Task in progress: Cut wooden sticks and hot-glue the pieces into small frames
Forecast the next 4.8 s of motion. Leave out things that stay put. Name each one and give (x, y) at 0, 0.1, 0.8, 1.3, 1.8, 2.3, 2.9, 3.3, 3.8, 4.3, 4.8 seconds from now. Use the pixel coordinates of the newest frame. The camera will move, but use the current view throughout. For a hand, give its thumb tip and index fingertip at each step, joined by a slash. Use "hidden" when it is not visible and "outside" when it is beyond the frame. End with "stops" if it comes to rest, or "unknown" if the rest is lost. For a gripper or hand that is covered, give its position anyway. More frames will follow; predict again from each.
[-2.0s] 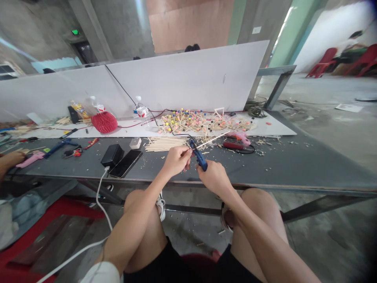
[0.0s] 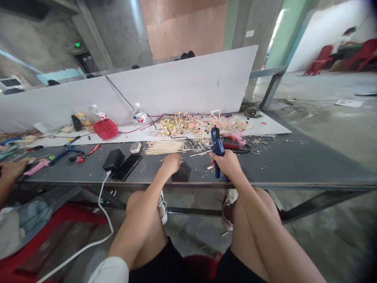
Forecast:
blue-handled shears: (217, 147) (218, 147) (207, 151) (204, 150) (198, 152) (197, 154) (198, 155) (200, 157) (203, 155) (216, 148) (215, 149)
left hand: (179, 164)/(179, 165) (177, 164)/(178, 166) (195, 154)/(193, 154) (191, 150)/(191, 153) (188, 150)/(189, 153) (189, 151)/(187, 156) (191, 153)/(190, 157) (193, 154)/(192, 158) (196, 153)/(195, 158) (185, 158)/(185, 161) (179, 161)/(181, 162)
right hand: (211, 154)/(213, 158) (211, 154)/(213, 158) (202, 159)/(204, 164) (207, 157)/(209, 155) (207, 160)/(207, 155) (207, 162)/(208, 158) (208, 164)/(209, 160) (209, 165)/(211, 161) (208, 163)/(210, 160) (216, 155)/(217, 152) (215, 156)/(216, 154)

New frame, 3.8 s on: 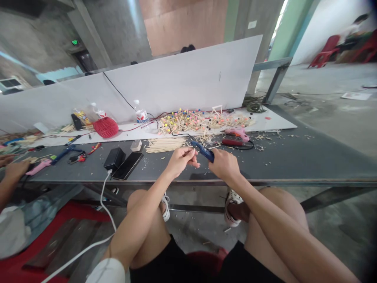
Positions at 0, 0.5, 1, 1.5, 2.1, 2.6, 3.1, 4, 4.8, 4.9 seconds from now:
blue-handled shears: (204, 152) (218, 145) (218, 146) (217, 148) (208, 150) (205, 150) (203, 150) (202, 151) stops
short wooden stick piece: hidden hidden hidden (187, 148) (194, 147) (194, 149) (191, 148) (192, 150) stops
left hand: (197, 150)/(197, 155) (186, 156)/(187, 158) (180, 159)/(182, 160) (187, 152)/(189, 150) (194, 148)/(190, 147) (196, 149)/(194, 148) (194, 145)/(192, 148) (196, 148)/(194, 152) (197, 150)/(195, 154) (197, 149)/(195, 154)
right hand: (210, 160)/(212, 157) (218, 152)/(220, 148) (217, 153)/(218, 151) (216, 155)/(217, 153) (211, 159)/(213, 155) (213, 158)/(214, 156) (213, 159)/(214, 156) (212, 161)/(213, 157) stops

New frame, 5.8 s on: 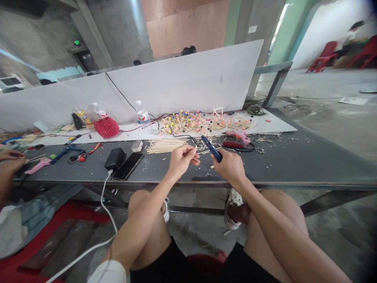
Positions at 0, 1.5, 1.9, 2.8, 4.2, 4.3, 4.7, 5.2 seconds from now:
blue-handled shears: (213, 150) (258, 156) (248, 149) stops
pink hot glue gun: (239, 136) (239, 136) (239, 136) hidden (195, 137) (195, 136) (198, 138) (200, 135)
short wooden stick piece: (195, 148) (176, 150) (175, 147) (183, 146) hidden hidden hidden hidden
left hand: (199, 149)/(198, 152) (178, 151)/(179, 155) (176, 145)/(178, 148) (185, 144)/(187, 150) (187, 140)/(194, 144) unknown
right hand: (215, 156)/(216, 156) (254, 160)/(269, 153) (248, 154)/(257, 149) unknown

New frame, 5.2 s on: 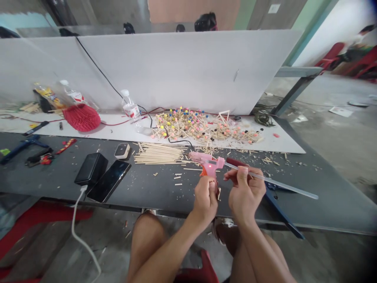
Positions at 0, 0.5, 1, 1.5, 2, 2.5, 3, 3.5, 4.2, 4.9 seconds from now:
pink hot glue gun: (209, 164) (208, 164) (205, 165) (235, 166) (241, 174) (233, 177) stops
short wooden stick piece: hidden hidden hidden hidden (192, 164) (197, 170) stops
left hand: (211, 183)/(216, 190) (216, 185)/(219, 191) (212, 185)/(215, 190) (213, 182)/(217, 187) (193, 164)/(194, 165) (198, 171)/(199, 173) (200, 170)/(202, 175) (200, 170)/(202, 175) unknown
right hand: (242, 167)/(242, 171) (242, 168)/(242, 171) (237, 168)/(237, 171) (230, 169)/(222, 168) (231, 178)/(231, 182) (219, 182)/(223, 184) (222, 182)/(225, 186) (223, 182)/(225, 186) (224, 184)/(230, 188) (224, 182)/(230, 188)

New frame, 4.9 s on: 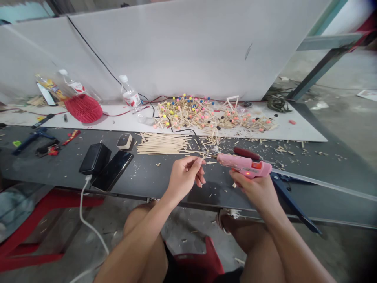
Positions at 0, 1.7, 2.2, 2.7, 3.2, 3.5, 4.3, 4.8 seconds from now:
pink hot glue gun: (245, 165) (238, 138) (244, 140) stops
short wooden stick piece: (204, 159) (170, 150) (164, 148) (168, 150) (174, 153) (189, 156) (192, 155) (197, 159)
short wooden stick piece: (181, 175) (181, 175) (181, 175) (189, 167) (198, 157) (195, 161) (198, 162) (201, 160)
left hand: (205, 159)/(206, 166) (172, 151)/(175, 157) (166, 148)/(171, 154) (171, 151)/(171, 158) (178, 153)/(180, 158) (192, 158)/(193, 161) (193, 158)/(196, 162) (198, 162)/(200, 166)
right hand: (231, 172)/(238, 178) (239, 140)/(238, 137) (195, 156)/(193, 155) (186, 176)/(182, 174) (199, 158)/(195, 159) (199, 161)/(197, 160) (200, 164)/(197, 167) (203, 163)/(203, 164)

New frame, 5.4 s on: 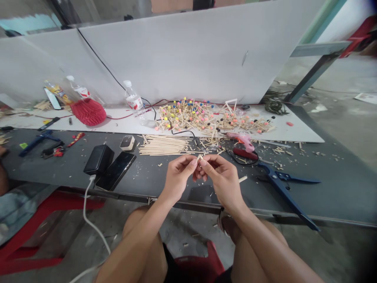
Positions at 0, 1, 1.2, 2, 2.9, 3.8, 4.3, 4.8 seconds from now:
short wooden stick piece: (198, 157) (200, 159) (199, 159) (200, 159) (200, 159) (199, 161) (199, 161) (197, 165)
short wooden stick piece: (201, 157) (204, 160) (202, 161) (202, 160) (203, 160) (202, 161) (202, 162) (200, 166)
right hand: (202, 161)/(201, 162) (207, 160)/(204, 161) (206, 160)/(205, 160) (202, 163)/(203, 161) (204, 162)/(204, 163) (203, 164)/(202, 165) (202, 164)/(202, 166) (200, 168)/(200, 169)

